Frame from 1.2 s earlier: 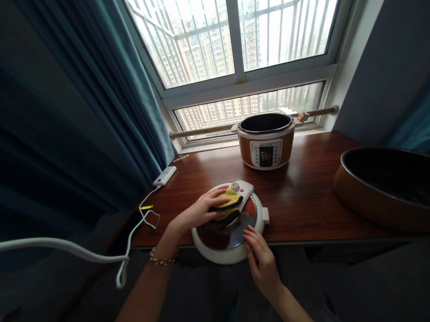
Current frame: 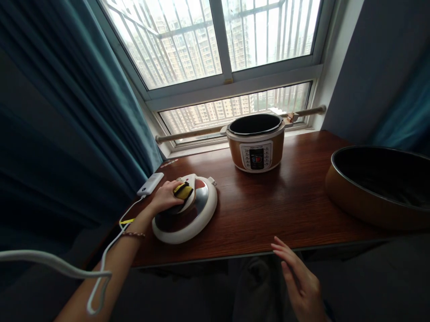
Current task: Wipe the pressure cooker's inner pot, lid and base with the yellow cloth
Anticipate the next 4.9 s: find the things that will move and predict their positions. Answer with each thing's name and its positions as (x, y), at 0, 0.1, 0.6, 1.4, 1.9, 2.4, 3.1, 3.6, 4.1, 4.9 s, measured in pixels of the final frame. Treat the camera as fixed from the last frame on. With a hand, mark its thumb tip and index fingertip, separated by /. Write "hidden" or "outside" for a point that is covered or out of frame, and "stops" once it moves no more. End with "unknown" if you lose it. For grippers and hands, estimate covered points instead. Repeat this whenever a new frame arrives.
yellow cloth with black trim: (183, 191) (182, 191) (178, 191) (260, 209) (332, 75) (251, 135) (253, 137) (256, 153) (261, 171) (264, 170)
round white-rimmed pressure cooker lid: (185, 209) (183, 210) (180, 211) (175, 210) stops
brown and white pressure cooker base: (256, 143) (256, 143) (256, 143) (256, 143) (256, 143) (254, 143) (254, 146) (255, 158) (258, 172) (260, 170)
left hand: (182, 200)/(185, 185) (181, 200)/(183, 185) (181, 198)/(180, 185) (245, 199)/(249, 194) (232, 204)/(239, 196) (231, 204)/(238, 198) (231, 204)/(237, 198) (230, 204)/(236, 198) (228, 205)/(233, 199) (279, 171)/(266, 145)
right hand: (285, 268)/(275, 253) (286, 268)/(277, 253) (300, 283)/(289, 267) (265, 216)/(263, 210) (298, 99)/(295, 99) (246, 144)/(258, 132) (248, 145)/(261, 140) (251, 160)/(265, 154) (253, 181)/(272, 171) (261, 168)/(264, 171)

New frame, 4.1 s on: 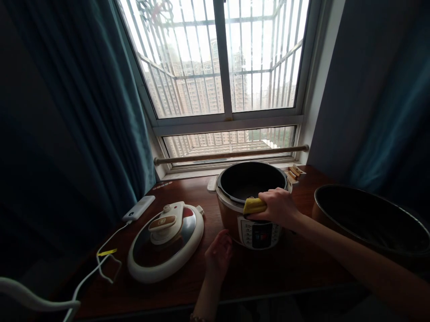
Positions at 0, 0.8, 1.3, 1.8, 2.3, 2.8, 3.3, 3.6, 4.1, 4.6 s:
yellow cloth with black trim: (255, 206) (258, 205) (267, 204) (274, 182) (261, 169) (252, 163) (256, 163) (260, 164) (264, 166) (268, 170)
left hand: (222, 237)/(227, 231) (270, 209)/(259, 185) (269, 209)/(259, 194) (268, 210)/(260, 200) (267, 210)/(259, 201) (265, 209)/(259, 200) (264, 207)/(259, 200) stops
right hand: (248, 215)/(264, 206) (256, 204)/(257, 206) (271, 198)/(275, 202) (271, 184)/(279, 187) (268, 175)/(267, 167) (252, 167)/(254, 164) (258, 165)/(260, 164) (265, 167)/(266, 166) (272, 167)/(272, 168) (278, 172)/(279, 176)

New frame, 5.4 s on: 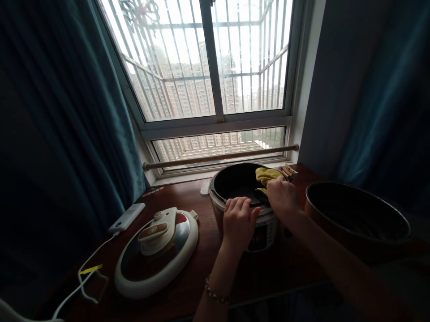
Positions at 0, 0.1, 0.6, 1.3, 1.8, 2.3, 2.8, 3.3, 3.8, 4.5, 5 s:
yellow cloth with black trim: (267, 176) (267, 176) (268, 183) (242, 197) (255, 219) (256, 219) (249, 217) (229, 211) (218, 196) (225, 166) (231, 165)
left hand: (257, 208)/(253, 202) (258, 208)/(253, 201) (258, 210)/(246, 188) (239, 204)/(237, 188) (253, 196)/(250, 207) (251, 205)/(251, 205) (240, 210)/(245, 203) (222, 203)/(228, 198) (213, 196)/(219, 189) (219, 175)/(224, 173) unknown
right hand: (277, 184)/(275, 187) (276, 184)/(275, 188) (270, 195)/(267, 199) (251, 204)/(248, 205) (264, 198)/(259, 192) (266, 195)/(260, 198) (265, 196)/(259, 196) (265, 195)/(261, 198) (265, 196)/(263, 202) (265, 196)/(265, 204) (265, 195)/(268, 205)

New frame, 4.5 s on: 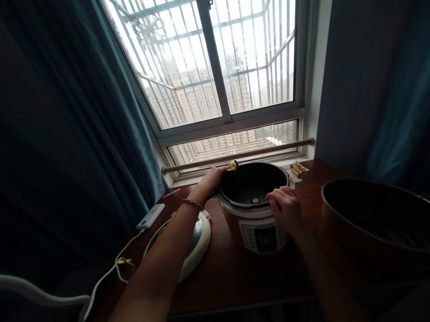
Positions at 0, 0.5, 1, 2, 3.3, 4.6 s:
yellow cloth with black trim: (231, 166) (237, 165) (243, 164) (228, 207) hidden (253, 172)

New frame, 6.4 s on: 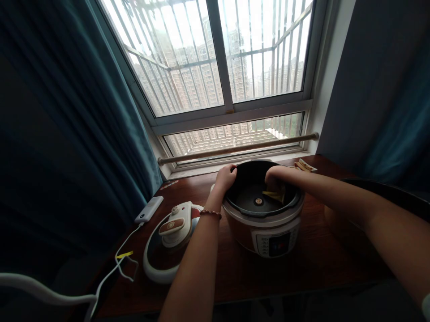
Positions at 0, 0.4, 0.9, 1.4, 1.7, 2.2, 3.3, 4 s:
yellow cloth with black trim: (274, 191) (276, 200) (257, 207) (279, 206) (258, 202) (237, 198) (250, 188) (247, 202)
left hand: (236, 169)/(238, 168) (237, 170)/(239, 169) (240, 170)/(242, 167) (268, 210)/(260, 218) (263, 215)/(258, 221) (241, 189)/(244, 190) (247, 191)/(255, 186) (242, 199)/(242, 197)
right hand: (268, 194)/(271, 193) (279, 207)/(280, 205) (261, 209)/(267, 212) (264, 193)/(265, 200) (271, 169)/(269, 176) (281, 161)/(276, 167) (283, 162)/(276, 166) (277, 166)/(272, 172)

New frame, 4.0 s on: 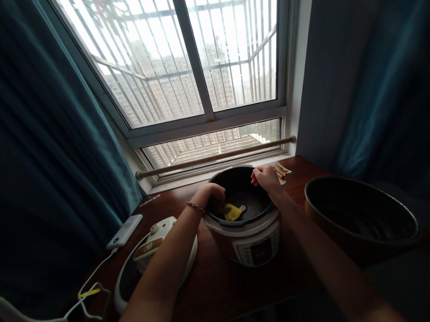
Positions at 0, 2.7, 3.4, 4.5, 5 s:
yellow cloth with black trim: (230, 211) (250, 206) (237, 206) (236, 206) (233, 212)
left hand: (224, 209)/(224, 207) (213, 175)/(214, 176) (214, 172)/(214, 176) (241, 211)/(247, 207) (242, 204)/(241, 198)
right hand: (254, 172)/(250, 179) (239, 194)/(240, 194) (255, 173)/(259, 184) (273, 183)/(273, 198) (273, 184)/(272, 198)

